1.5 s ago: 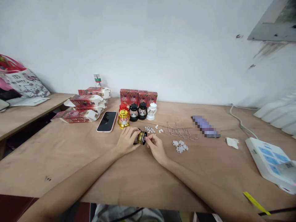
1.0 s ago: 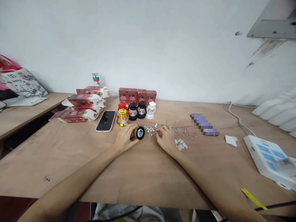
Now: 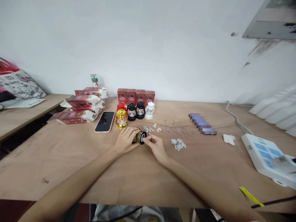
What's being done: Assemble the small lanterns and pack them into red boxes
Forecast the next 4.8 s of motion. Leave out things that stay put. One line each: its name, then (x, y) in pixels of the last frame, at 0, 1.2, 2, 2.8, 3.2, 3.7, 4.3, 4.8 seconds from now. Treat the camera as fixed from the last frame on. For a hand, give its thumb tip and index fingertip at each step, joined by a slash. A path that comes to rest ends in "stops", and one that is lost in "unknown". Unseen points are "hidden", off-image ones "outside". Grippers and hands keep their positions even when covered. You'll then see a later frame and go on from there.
right hand: (142, 139)/(145, 143) (150, 135)/(148, 136) (143, 138)/(145, 141) (143, 139)/(146, 143) (143, 139)/(146, 143) (142, 139)/(149, 142) (175, 142)/(169, 140) (162, 144)/(161, 140)

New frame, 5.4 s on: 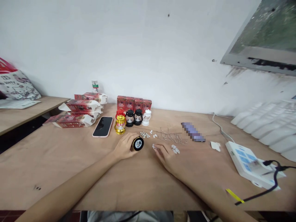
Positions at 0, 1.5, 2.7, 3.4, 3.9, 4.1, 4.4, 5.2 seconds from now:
bronze mini lantern: (137, 144) (142, 152) (142, 149) (143, 150) (141, 153) (140, 154) (139, 155) (140, 151)
white plastic battery cover: (154, 147) (146, 152) (147, 150) (147, 151) (145, 155) (144, 156) (143, 157) (143, 152)
left hand: (137, 147)/(140, 137) (138, 157)/(146, 145) (139, 156)/(146, 143) (138, 155)/(145, 145) (136, 157)/(143, 147) (139, 159)/(143, 149) (142, 161)/(142, 149) (140, 155)/(142, 146)
right hand: (157, 150)/(153, 147) (147, 147)/(147, 148) (147, 147)/(147, 149) (147, 148)/(148, 145) (145, 153)/(146, 149) (143, 154)/(146, 152) (141, 154)/(145, 153) (145, 152)/(143, 145)

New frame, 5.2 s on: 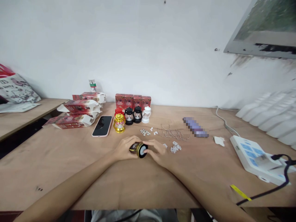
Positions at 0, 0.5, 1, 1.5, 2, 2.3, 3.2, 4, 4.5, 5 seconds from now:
bronze mini lantern: (139, 149) (139, 150) (139, 146) (138, 143) (139, 144) (139, 143) (138, 141) (140, 143) (140, 145) (140, 146)
white plastic battery cover: (143, 150) (142, 150) (143, 147) (140, 143) (141, 144) (141, 144) (142, 142) (143, 144) (144, 145) hidden
left hand: (140, 154)/(142, 144) (140, 155)/(141, 144) (140, 149)/(141, 140) (138, 143)/(139, 134) (138, 145)/(140, 136) (138, 145)/(140, 136) (137, 143)/(139, 134) (140, 145)/(140, 135) (141, 147)/(141, 137) (141, 148)/(143, 139)
right hand: (145, 151)/(142, 143) (146, 150)/(142, 144) (150, 137)/(148, 134) (153, 135)/(151, 133) (154, 136)/(154, 138) (154, 135)/(154, 139) (146, 145)/(142, 146) (147, 146)/(144, 147) (145, 146)/(146, 147) (143, 148)/(145, 149)

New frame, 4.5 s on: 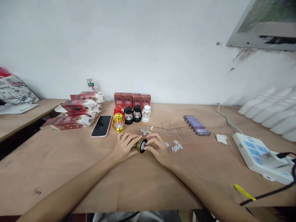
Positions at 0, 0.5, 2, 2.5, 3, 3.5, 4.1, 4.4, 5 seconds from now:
bronze mini lantern: (140, 145) (140, 146) (137, 147) (132, 139) (132, 134) (135, 137) stops
white plastic battery cover: (143, 146) hidden (138, 149) (133, 140) (123, 133) hidden hidden hidden hidden
left hand: (141, 147)/(141, 137) (141, 148)/(143, 139) (138, 148)/(141, 141) (135, 141)/(134, 133) (132, 133)/(123, 130) (134, 133)/(129, 131) (135, 134)/(131, 134) stops
right hand: (145, 146)/(146, 147) (143, 148)/(145, 149) (174, 123)/(173, 124) (148, 139)/(146, 138) (142, 151)/(142, 137) (146, 144)/(147, 130) (146, 146)/(145, 133) stops

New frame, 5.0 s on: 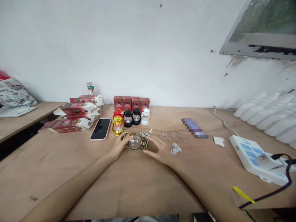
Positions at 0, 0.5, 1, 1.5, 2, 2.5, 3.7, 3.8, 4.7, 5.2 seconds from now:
bronze mini lantern: (136, 142) (135, 142) (136, 142) (140, 138) (139, 140) (149, 142) (152, 144) stops
red cardboard box with white flaps: (66, 125) (66, 125) (66, 125) (66, 125) (66, 125) (66, 125) hidden hidden (143, 112) (153, 105)
wire lantern handle: (150, 144) (150, 144) (152, 145) (157, 131) (142, 129) hidden hidden hidden hidden hidden
left hand: (135, 137)/(131, 137) (134, 136)/(131, 137) (134, 138)/(131, 136) (140, 146)/(136, 137) (142, 148)/(138, 139) (138, 146)/(135, 132) unknown
right hand: (145, 151)/(144, 137) (145, 151)/(144, 138) (147, 151)/(146, 139) (167, 130)/(164, 125) (151, 146)/(157, 132) (147, 145)/(149, 137) (148, 129)/(145, 124) (152, 119)/(146, 111) (157, 117)/(155, 115) (164, 108)/(160, 99)

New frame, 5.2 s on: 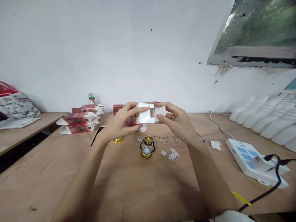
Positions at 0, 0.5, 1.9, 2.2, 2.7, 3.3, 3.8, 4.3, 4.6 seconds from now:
red cardboard box with white flaps: (145, 114) (145, 114) (144, 124) (146, 125) (149, 127) (149, 126) (144, 125) (146, 126) (147, 126)
left hand: (141, 125)/(150, 111) (151, 121)/(147, 103) (154, 130)/(152, 118) (155, 131)/(153, 118) (157, 133)/(157, 121) (157, 134)/(155, 120) (154, 134)/(148, 118) (156, 136)/(153, 120) (156, 136)/(152, 120)
right hand: (157, 116)/(153, 108) (157, 112)/(154, 108) (151, 124)/(154, 113) (150, 125)/(154, 114) (150, 128)/(153, 116) (150, 128)/(151, 115) (152, 125)/(147, 114) (151, 126)/(149, 115) (150, 127)/(149, 116)

